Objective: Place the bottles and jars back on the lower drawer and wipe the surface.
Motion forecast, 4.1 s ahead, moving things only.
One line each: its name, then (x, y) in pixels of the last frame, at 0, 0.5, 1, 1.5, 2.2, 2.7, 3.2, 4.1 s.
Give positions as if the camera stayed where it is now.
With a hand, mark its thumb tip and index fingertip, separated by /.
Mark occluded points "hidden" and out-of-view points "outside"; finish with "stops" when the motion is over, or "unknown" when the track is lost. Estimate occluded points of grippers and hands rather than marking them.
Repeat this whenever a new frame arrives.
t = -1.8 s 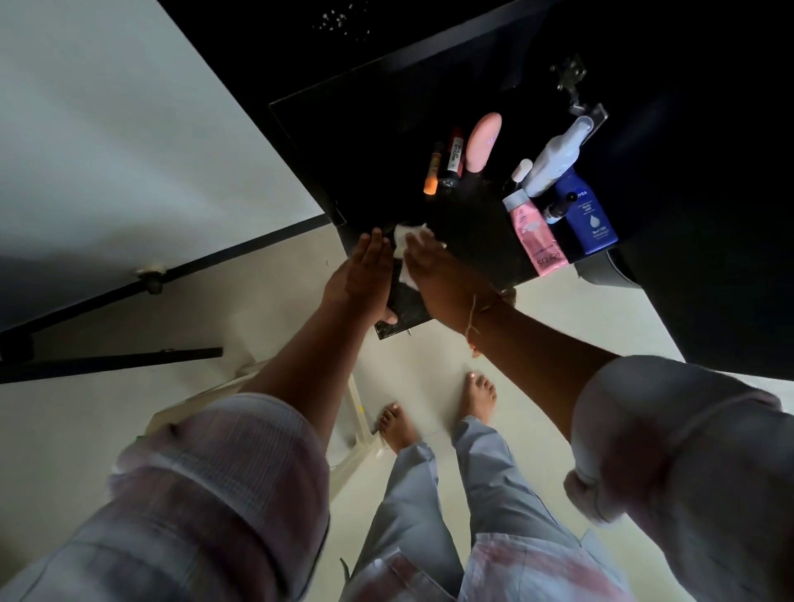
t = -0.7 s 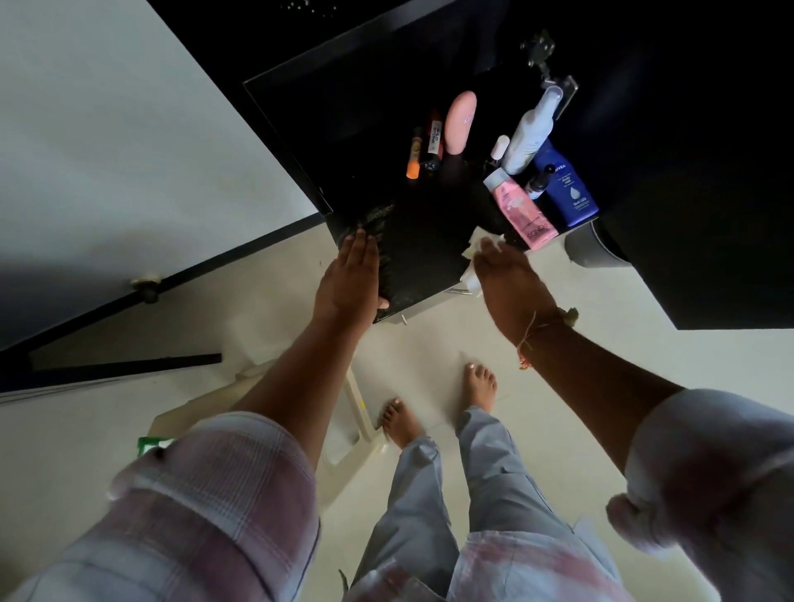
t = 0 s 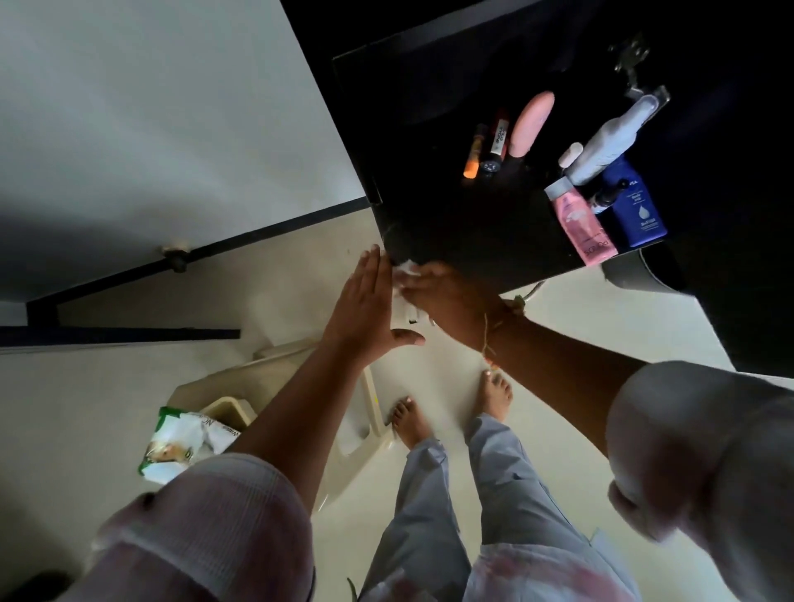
white wet wipe: (404, 285) (395, 262) (436, 262) (474, 249) (529, 261) (491, 269) (491, 326) (540, 386)
left hand: (424, 339)/(381, 250) (421, 340)/(370, 251) (442, 343)/(397, 249) (449, 349)/(406, 250) (480, 348)/(447, 256) (481, 349)/(449, 259) (471, 337)/(466, 297) (631, 473)/(606, 450)
right hand: (443, 328)/(422, 302) (407, 276)/(387, 247) (450, 280)/(441, 268) (503, 268)/(486, 254) (571, 287)/(555, 273) (546, 284)/(529, 280) (540, 337)/(527, 329) (649, 488)/(637, 481)

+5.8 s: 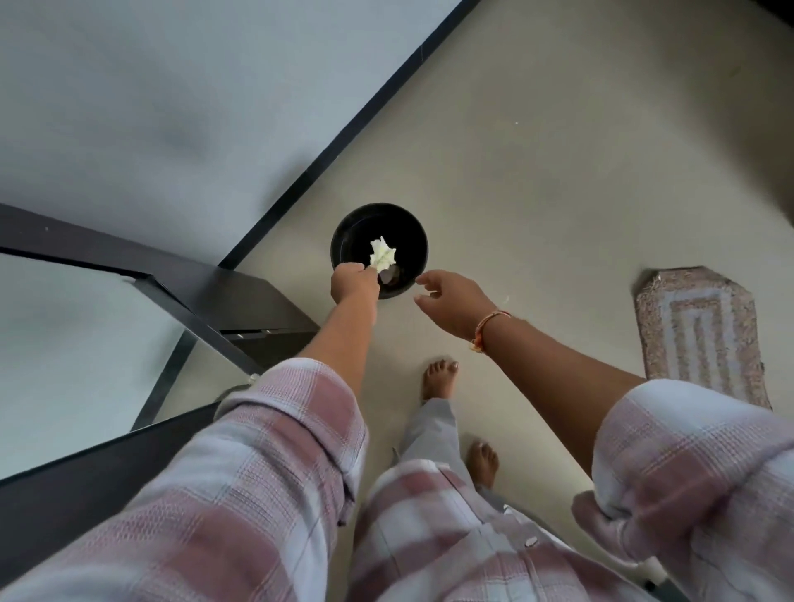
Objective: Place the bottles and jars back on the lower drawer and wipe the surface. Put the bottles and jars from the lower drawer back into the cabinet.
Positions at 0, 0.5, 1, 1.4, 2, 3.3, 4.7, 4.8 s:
white wet wipe: (382, 254) (398, 283) (398, 283) hidden hidden hidden hidden hidden
peach oval bottle: (57, 333) (57, 333) (57, 333) (57, 333) (55, 333) (17, 351) outside outside
white spray bottle: (103, 327) (103, 327) (103, 327) (103, 327) (101, 328) (101, 307) outside outside
left hand: (372, 273)/(373, 273) (393, 410)/(392, 388) (248, 575)/(208, 559) (107, 537)/(63, 522) (32, 388)/outside outside outside outside
right hand: (417, 295)/(418, 280) (421, 404)/(420, 371) outside/(251, 538) (94, 556)/(101, 488) (13, 395)/(12, 351) outside outside outside

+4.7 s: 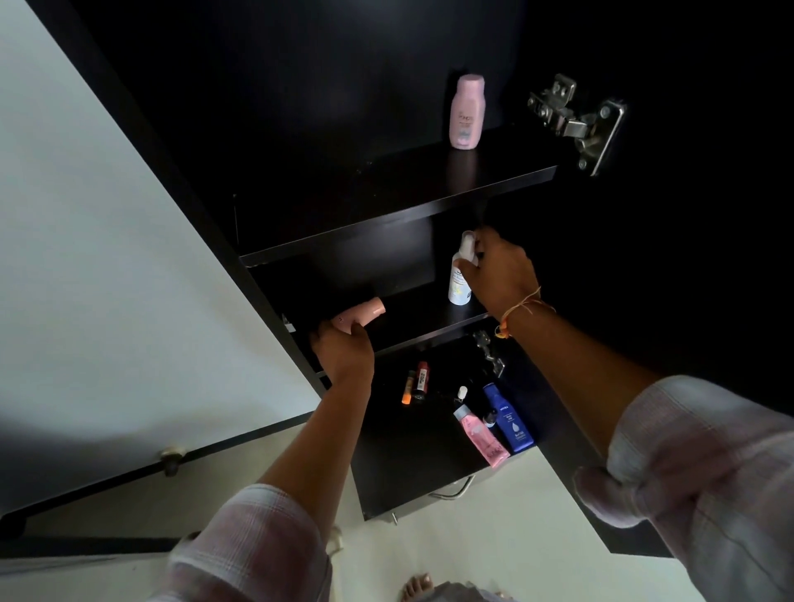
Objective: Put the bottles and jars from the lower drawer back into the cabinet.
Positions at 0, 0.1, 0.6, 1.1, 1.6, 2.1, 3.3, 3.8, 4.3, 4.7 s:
pink tube with white cap: (481, 436) (481, 436) (481, 436) (481, 436) (481, 436) (478, 434) (477, 434) (464, 450) (433, 382) (347, 186)
blue lotion bottle: (509, 418) (509, 418) (509, 418) (509, 418) (509, 418) (499, 411) (503, 415) (519, 430) (516, 368) (479, 168)
left hand: (355, 324)/(331, 321) (357, 324)/(330, 320) (375, 343)/(338, 330) (434, 432)/(438, 440) (466, 451)/(462, 453) (484, 434)/(469, 443) (481, 431)/(468, 439) (466, 442)/(462, 454) (438, 387)/(438, 374) (357, 203)/(348, 191)
right hand: (457, 259)/(471, 241) (457, 260)/(472, 242) (469, 285)/(482, 270) (465, 410)/(474, 415) (509, 445)/(514, 440) (513, 440)/(518, 436) (512, 440)/(518, 447) (523, 441)/(529, 460) (519, 412)/(522, 380) (472, 215)/(493, 179)

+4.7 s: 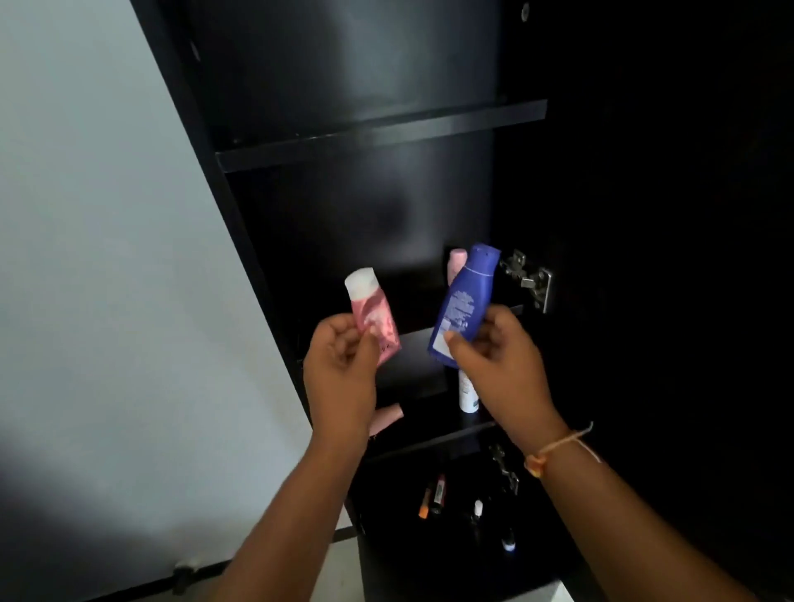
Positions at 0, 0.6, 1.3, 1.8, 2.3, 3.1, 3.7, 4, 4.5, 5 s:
pink tube with white cap: (373, 315) (342, 279) (332, 296) (345, 315) (366, 322) stops
blue lotion bottle: (464, 305) (422, 259) stops
nail polish with white cap: (478, 513) (478, 513) (478, 513) (478, 513) (478, 513) (478, 513) (477, 513) (477, 512) (456, 483) (414, 399)
nail polish with black cap: (507, 540) (507, 540) (507, 540) (507, 540) (507, 540) (507, 540) (508, 537) (509, 538) (504, 509) (480, 402)
left hand: (373, 329)/(367, 322) (337, 290)/(333, 282) (338, 294)/(313, 286) (390, 316)/(341, 297) (385, 331)/(356, 317) (465, 535)/(458, 535) (476, 516)/(480, 491) (480, 509)/(480, 502) (463, 488)/(461, 478) (422, 404)/(422, 396)
right hand: (445, 338)/(459, 316) (413, 290)/(430, 276) (407, 287)/(442, 258) (410, 321)/(426, 304) (430, 357)/(440, 353) (514, 558)/(516, 576) (498, 536)/(507, 519) (503, 535)/(504, 529) (497, 506)/(503, 500) (468, 411)/(475, 400)

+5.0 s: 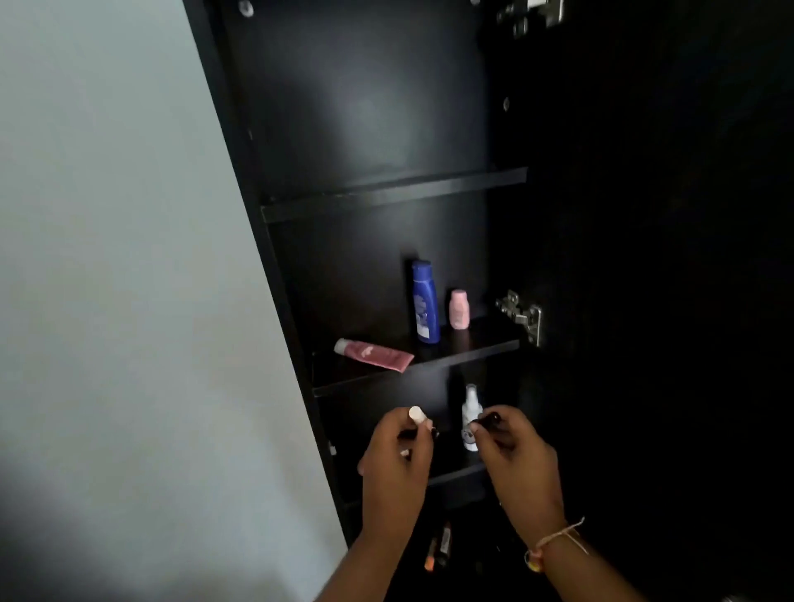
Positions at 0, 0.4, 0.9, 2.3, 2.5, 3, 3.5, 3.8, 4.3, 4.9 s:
nail polish with white cap: (421, 421) (354, 207) (321, 138) (321, 171) stops
nail polish with black cap: (481, 426) (443, 222) (392, 152) (382, 164) stops
orange lip balm tube: (431, 552) (431, 552) (431, 552) (431, 552) (431, 552) (431, 552) (432, 556) (438, 559) (419, 560) (413, 444)
red and black lipstick tube: (445, 542) (445, 542) (445, 542) (445, 542) (445, 542) (445, 542) (446, 539) (454, 543) (465, 552) (477, 441)
left hand: (428, 425)/(428, 417) (362, 217)/(358, 205) (324, 121)/(314, 127) (434, 389)/(430, 391) (433, 488)/(435, 491) (433, 556)/(429, 560) (434, 558)/(433, 539) (437, 571)/(435, 555) (424, 575)/(422, 568) (416, 454)/(401, 436)
right hand: (471, 434)/(477, 423) (439, 228)/(443, 194) (380, 136)/(395, 124) (440, 347)/(441, 347) (455, 425)/(457, 432) (464, 553)/(465, 561) (454, 559)/(437, 528) (450, 567)/(449, 547) (463, 566)/(463, 548) (472, 466)/(477, 434)

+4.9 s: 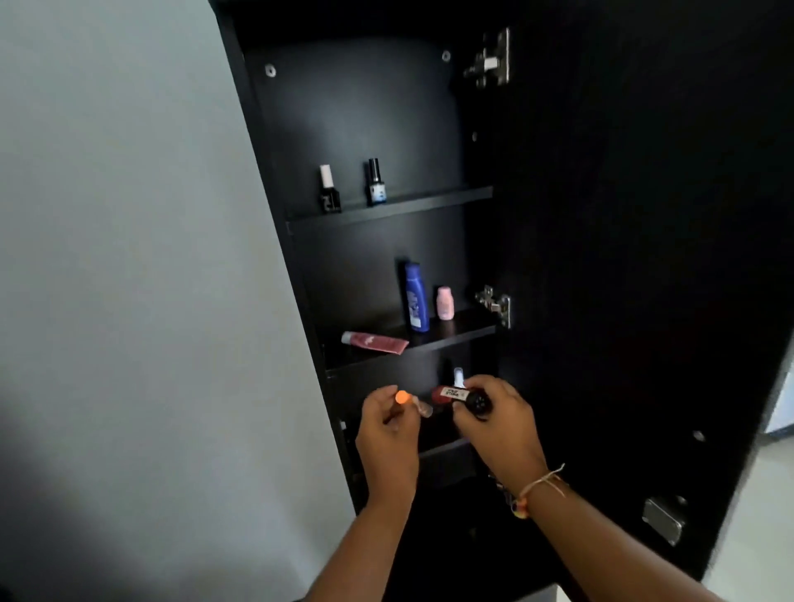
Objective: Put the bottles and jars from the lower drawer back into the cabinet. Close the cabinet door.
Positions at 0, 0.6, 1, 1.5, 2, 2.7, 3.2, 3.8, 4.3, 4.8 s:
orange lip balm tube: (412, 401) (392, 177) (411, 165) (426, 185) (423, 187) (419, 190) (419, 190) (419, 190) (419, 190) hidden
red and black lipstick tube: (460, 396) (447, 181) (454, 167) (448, 175) (447, 173) (452, 179) (452, 179) (452, 179) (452, 179) hidden
black cabinet door with mirror: (639, 285) (639, 285) (639, 285) (639, 285) (639, 285) (639, 285) (639, 285) (661, 313) (543, 296) (431, 278)
left hand: (414, 406)/(403, 393) (392, 178)/(388, 159) (417, 172)/(412, 159) (415, 186)/(418, 184) (423, 180)/(413, 170) (431, 269)/(404, 240) (482, 372)/(434, 320) (440, 442)/(398, 386) (426, 481)/(363, 413) (354, 411)/(336, 377)
right hand: (457, 414)/(461, 390) (444, 187)/(453, 163) (450, 178)/(458, 157) (444, 182)/(460, 170) (443, 176)/(463, 166) (453, 273)/(475, 240) (646, 311)/(782, 249) (761, 308)/(793, 251) (523, 350)/(540, 306) (332, 348)/(337, 298)

